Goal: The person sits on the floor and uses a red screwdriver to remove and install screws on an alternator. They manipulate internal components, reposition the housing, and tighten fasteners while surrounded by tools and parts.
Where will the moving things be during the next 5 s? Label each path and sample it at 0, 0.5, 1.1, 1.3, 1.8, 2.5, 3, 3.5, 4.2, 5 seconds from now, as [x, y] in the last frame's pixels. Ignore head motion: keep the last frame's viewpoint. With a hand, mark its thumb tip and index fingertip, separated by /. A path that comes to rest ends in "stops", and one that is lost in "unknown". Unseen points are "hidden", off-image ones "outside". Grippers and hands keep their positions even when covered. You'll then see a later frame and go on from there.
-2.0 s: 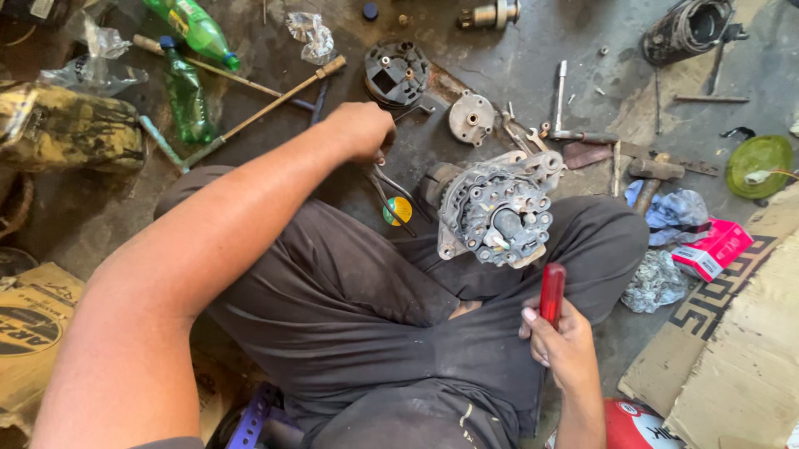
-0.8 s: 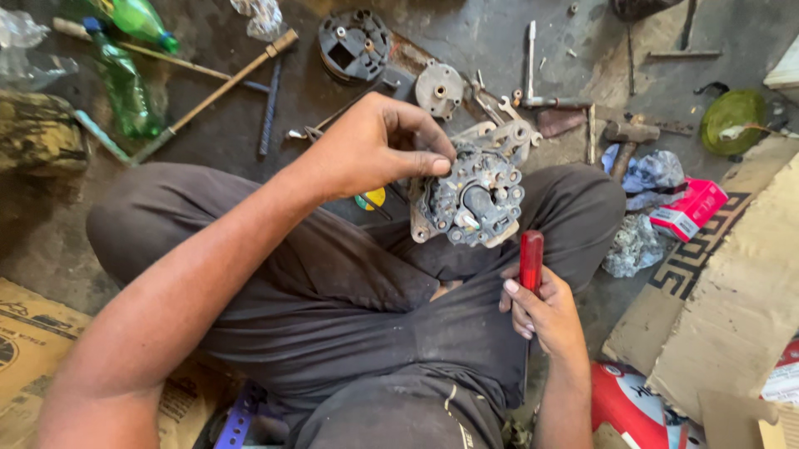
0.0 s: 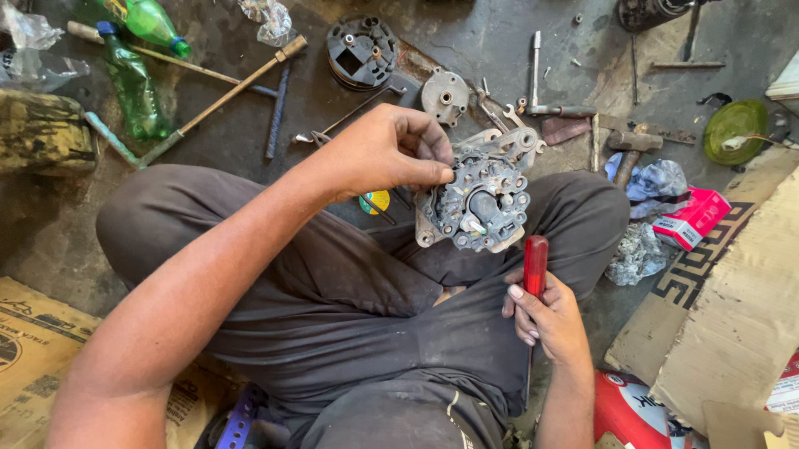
red-handled screwdriver: [533, 312] [534, 313] [535, 310] [535, 311] [532, 309] [530, 296] [639, 304] [705, 316] [634, 278] [604, 303]
grey metal alternator: [477, 197] [478, 198] [479, 197] [479, 197] [477, 195] [475, 186] [475, 186] [475, 186] [443, 148] [455, 152]
small metal nut: [451, 173] [449, 176] [450, 176] [451, 176] [451, 173] hidden hidden [380, 126] hidden hidden
left hand: [449, 176]/[448, 167] [443, 171]/[447, 167] [442, 173]/[445, 165] [450, 177]/[446, 164] [441, 175]/[440, 160] [428, 160]/[428, 149] [369, 91]/[371, 86] [490, 250]/[481, 150] [455, 161]/[437, 99] [479, 166]/[462, 104]
right hand: [516, 290]/[511, 280] [517, 291]/[512, 281] [519, 291]/[513, 280] [519, 290]/[513, 279] [517, 287]/[510, 276] [516, 281]/[509, 271] [645, 326]/[666, 287] [783, 446]/[798, 423] [721, 400]/[692, 365] [699, 419]/[694, 413]

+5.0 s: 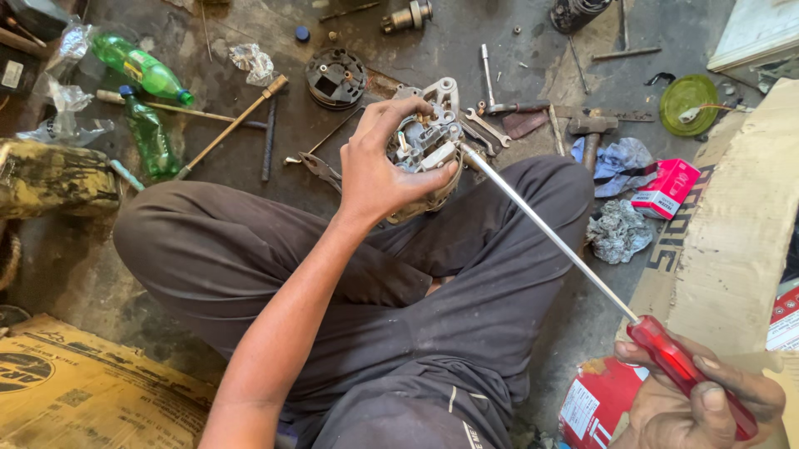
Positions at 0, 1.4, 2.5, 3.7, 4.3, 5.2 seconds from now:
red-handled screwdriver: [597, 282] [528, 299] [495, 286] [506, 280] [502, 283] [499, 276]
grey metal alternator: [422, 150] [439, 165] [416, 161] stops
left hand: [450, 164]/[425, 112] [446, 208]/[444, 143] [472, 124]/[433, 103] stops
right hand: [710, 381]/[706, 377] [579, 379]/[560, 338] [514, 345]/[521, 324] [548, 342]/[531, 325] [548, 337]/[515, 335] [554, 333]/[525, 320]

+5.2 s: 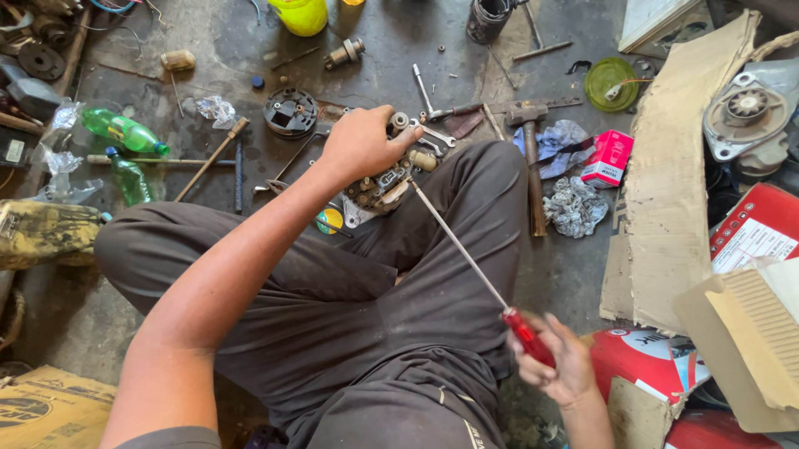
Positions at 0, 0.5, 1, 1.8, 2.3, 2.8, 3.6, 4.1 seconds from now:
red-handled screwdriver: [482, 277] [497, 269] [499, 272] [490, 277] [490, 280] [492, 273] [485, 261] [492, 255]
left hand: [421, 132]/[388, 129] [443, 227]/[455, 203] [492, 288]/[497, 271] [488, 292]/[482, 281] [485, 296]/[482, 284] [476, 264]/[457, 246] [461, 224]/[467, 222] [436, 196]/[450, 187]
right hand: [545, 323]/[516, 316] [533, 318]/[550, 305] [533, 332]/[552, 311] [572, 337]/[533, 335] [561, 347]/[539, 331] [547, 344]/[550, 331] [478, 265]/[484, 260] [489, 253]/[495, 254]

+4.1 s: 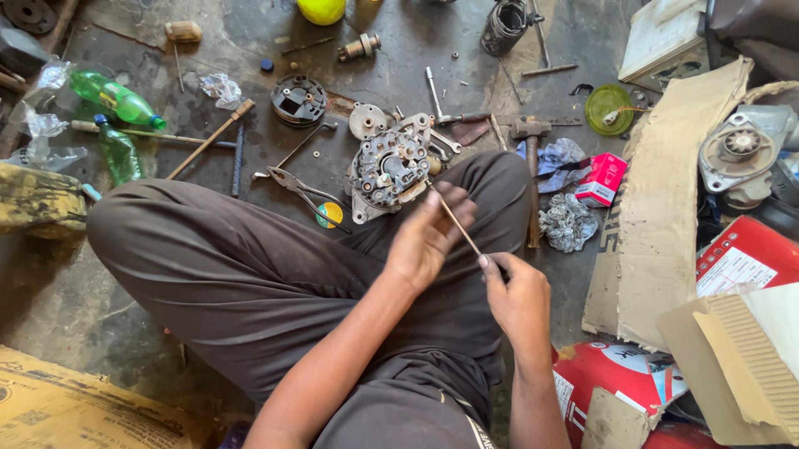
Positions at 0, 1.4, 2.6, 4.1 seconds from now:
red-handled screwdriver: [484, 262] [440, 255] [444, 300] [462, 295]
left hand: [435, 199]/[449, 192] [378, 215]/[372, 201] [394, 210]/[378, 175] [399, 138]/[391, 122]
right hand: [482, 259]/[487, 261] [450, 276]/[447, 265] [471, 363]/[467, 334] [498, 341]/[483, 331]

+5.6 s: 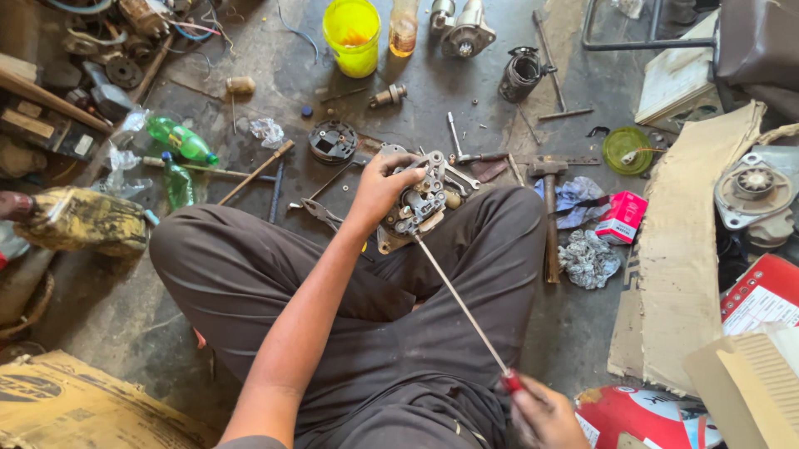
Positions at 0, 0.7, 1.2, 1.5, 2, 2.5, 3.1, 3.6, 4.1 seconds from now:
red-handled screwdriver: [481, 333] [485, 335] [488, 334] [499, 326] [497, 326] [489, 338] [483, 342] [479, 351] [475, 345]
left hand: [417, 175]/[416, 164] [420, 174]/[420, 165] [422, 176]/[420, 163] [423, 175]/[421, 164] [422, 175]/[421, 163] [381, 233]/[385, 238] [466, 290]/[464, 304] [456, 289]/[464, 301] [450, 290]/[462, 299]
right hand: [525, 394]/[497, 381] [517, 404]/[518, 378] [546, 401]/[520, 372] [534, 402]/[537, 369] [535, 390]/[543, 369] [527, 394]/[514, 377] [517, 401]/[505, 387] [515, 402]/[498, 395] [510, 418]/[512, 383]

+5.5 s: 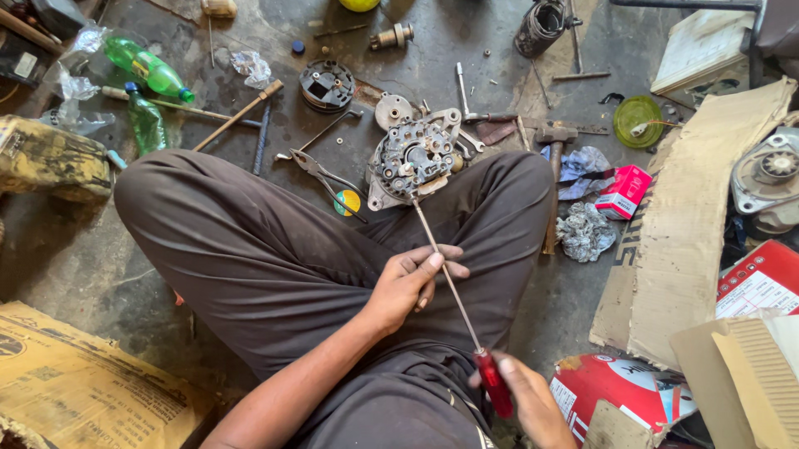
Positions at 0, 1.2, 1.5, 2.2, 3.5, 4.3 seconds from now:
red-handled screwdriver: [463, 312] [465, 320] [477, 314] [597, 232] [532, 110] [487, 271]
left hand: [439, 256]/[457, 255] [415, 216]/[423, 228] [349, 203]/[361, 195] [449, 212]/[434, 165] [437, 196]/[432, 168] [432, 209]/[431, 188]
right hand: [508, 364]/[486, 355] [476, 358]/[488, 352] [492, 337]/[486, 310] [624, 264]/[592, 230] [536, 118]/[568, 95] [473, 215]/[469, 181]

